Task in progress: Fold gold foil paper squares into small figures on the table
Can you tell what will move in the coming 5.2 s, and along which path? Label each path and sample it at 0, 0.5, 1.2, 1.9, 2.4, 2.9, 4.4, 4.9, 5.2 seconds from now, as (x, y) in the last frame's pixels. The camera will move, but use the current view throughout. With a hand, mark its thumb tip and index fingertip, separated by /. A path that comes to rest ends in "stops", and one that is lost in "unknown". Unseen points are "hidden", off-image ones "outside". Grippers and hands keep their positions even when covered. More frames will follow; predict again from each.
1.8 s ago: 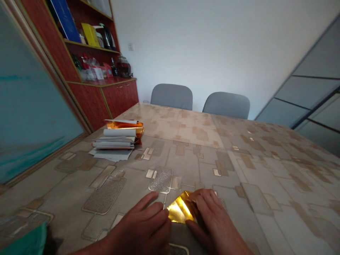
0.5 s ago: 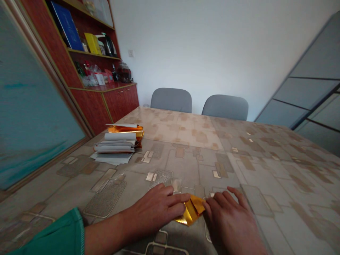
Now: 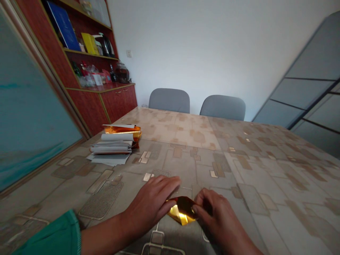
folded gold foil paper: (183, 210) (185, 198) (183, 215) (179, 223) (177, 217) (183, 223) (183, 222) (186, 221) (188, 222)
left hand: (176, 201)/(182, 185) (178, 200)/(176, 202) (171, 229)/(174, 232) (170, 220)/(165, 229) unknown
right hand: (195, 207)/(200, 214) (199, 197)/(201, 204) (195, 221)/(191, 221) (186, 227)/(189, 239) (183, 220)/(178, 227) (186, 218)/(187, 222) (193, 236)/(185, 220) (192, 242)/(189, 216) (203, 245)/(203, 218)

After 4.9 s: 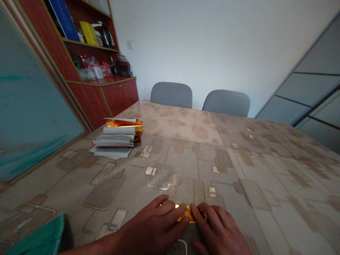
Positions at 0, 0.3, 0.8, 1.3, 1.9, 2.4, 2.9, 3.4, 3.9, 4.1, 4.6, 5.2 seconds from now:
folded gold foil paper: (188, 214) (189, 215) (187, 213) (186, 214) (185, 214) (187, 215) (185, 215) (182, 215) (182, 202) (184, 202) (181, 188) (186, 190)
left hand: (177, 237)/(194, 224) (175, 238)/(192, 225) (168, 231)/(191, 224) (155, 254)/(187, 222) outside/(191, 224) outside/(195, 227) (171, 249)/(193, 234) (177, 215)/(178, 210) (184, 206)/(180, 210) (182, 199)/(178, 207) (177, 183)/(171, 190) (177, 184)/(180, 182)
right hand: (193, 233)/(191, 209) (205, 236)/(204, 211) (206, 236)/(189, 224) (201, 237)/(189, 224) (197, 238)/(189, 214) (204, 243)/(193, 222) (206, 249)/(194, 226) (190, 214)/(189, 213) (187, 205)/(187, 211) (188, 200)/(189, 208) (201, 189)/(191, 186) (193, 191)/(190, 195)

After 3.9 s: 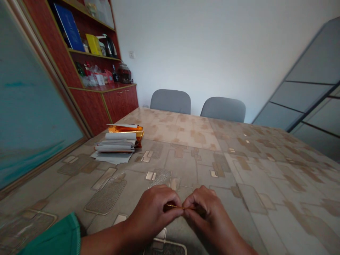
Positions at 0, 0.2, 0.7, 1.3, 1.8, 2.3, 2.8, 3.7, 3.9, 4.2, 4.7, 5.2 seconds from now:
folded gold foil paper: (181, 207) (183, 206) (180, 191) (185, 194) (183, 196) (182, 196) (183, 196) (183, 198) (182, 196) (182, 197) (182, 198) (188, 207)
left hand: (183, 211)/(179, 214) (181, 203)/(177, 211) (177, 187)/(171, 194) (176, 188)/(179, 186) (180, 199)/(170, 200) (180, 198)/(175, 195) (180, 197)/(172, 200) (178, 200)/(174, 197) (176, 194)/(172, 196) (176, 197)/(174, 197) (176, 194)/(174, 197) (186, 217)/(188, 216)
right hand: (186, 209)/(186, 215) (187, 203)/(188, 212) (199, 192)/(190, 190) (192, 194)/(189, 199) (187, 200)/(184, 202) (187, 200)/(195, 208) (187, 205)/(196, 209) (192, 201)/(188, 198) (191, 202)/(190, 199) (191, 199)/(190, 199) (191, 203)/(189, 194) (201, 203)/(198, 204)

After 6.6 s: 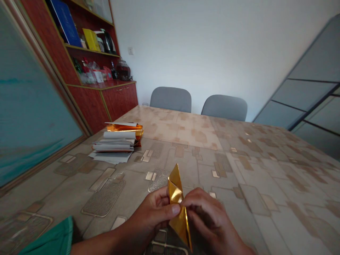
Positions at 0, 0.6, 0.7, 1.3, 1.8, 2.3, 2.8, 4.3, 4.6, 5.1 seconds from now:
folded gold foil paper: (179, 206) (187, 211) (185, 207) (178, 206) (175, 199) (177, 206) (180, 202) stops
left hand: (183, 208)/(185, 201) (172, 188)/(184, 207) (172, 194)/(185, 194) (180, 198)/(180, 199) (183, 203)/(180, 209) (183, 200)/(178, 209) (183, 209)/(184, 210) (184, 201)/(182, 202) stops
right hand: (187, 210)/(181, 212) (189, 223)/(184, 226) (191, 218)/(185, 217) (184, 231)/(173, 217) (184, 217)/(176, 220) (185, 228)/(177, 222) (184, 206)/(189, 216) (185, 207)/(189, 218) stops

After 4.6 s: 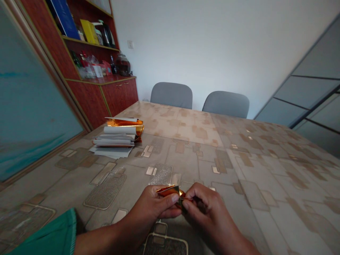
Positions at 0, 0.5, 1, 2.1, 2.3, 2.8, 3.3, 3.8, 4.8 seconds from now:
left hand: (185, 196)/(184, 198) (183, 195)/(182, 199) (183, 194)/(182, 198) (187, 199)/(186, 205) (187, 199)/(186, 204) (186, 198)/(185, 204) (185, 201)/(185, 198) (185, 200)/(181, 198) (186, 200)/(175, 168)
right hand: (185, 201)/(188, 212) (185, 202)/(189, 213) (186, 203)/(187, 212) (184, 206)/(190, 207) (183, 206)/(190, 205) (182, 206)/(187, 208) (183, 202)/(188, 205) (181, 206)/(186, 202) (179, 203)/(189, 196)

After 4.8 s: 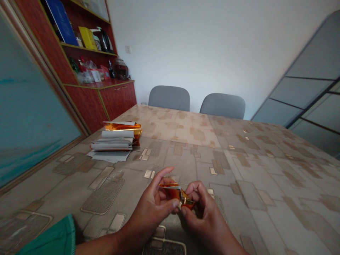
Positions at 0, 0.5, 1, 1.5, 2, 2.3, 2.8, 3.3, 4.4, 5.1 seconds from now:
folded gold foil paper: (179, 196) (183, 194) (175, 188) (176, 202) (178, 200) (177, 198) (178, 201) (177, 197) (183, 203) (181, 201)
left hand: (183, 202)/(173, 170) (176, 202)/(184, 202) (172, 191)/(172, 196) (178, 202)/(181, 196) (180, 193)/(175, 199) (179, 195)/(173, 201) (179, 196)/(172, 202) (180, 204)/(174, 209) (185, 210)/(189, 218) (183, 205)/(184, 212)
right hand: (177, 206)/(187, 198) (179, 204)/(191, 194) (193, 192)/(192, 195) (181, 213)/(173, 199) (184, 216)/(175, 213) (181, 221)/(174, 214) (181, 217)/(171, 209) (180, 211)/(181, 219) (178, 211)/(182, 220) (183, 208)/(187, 216)

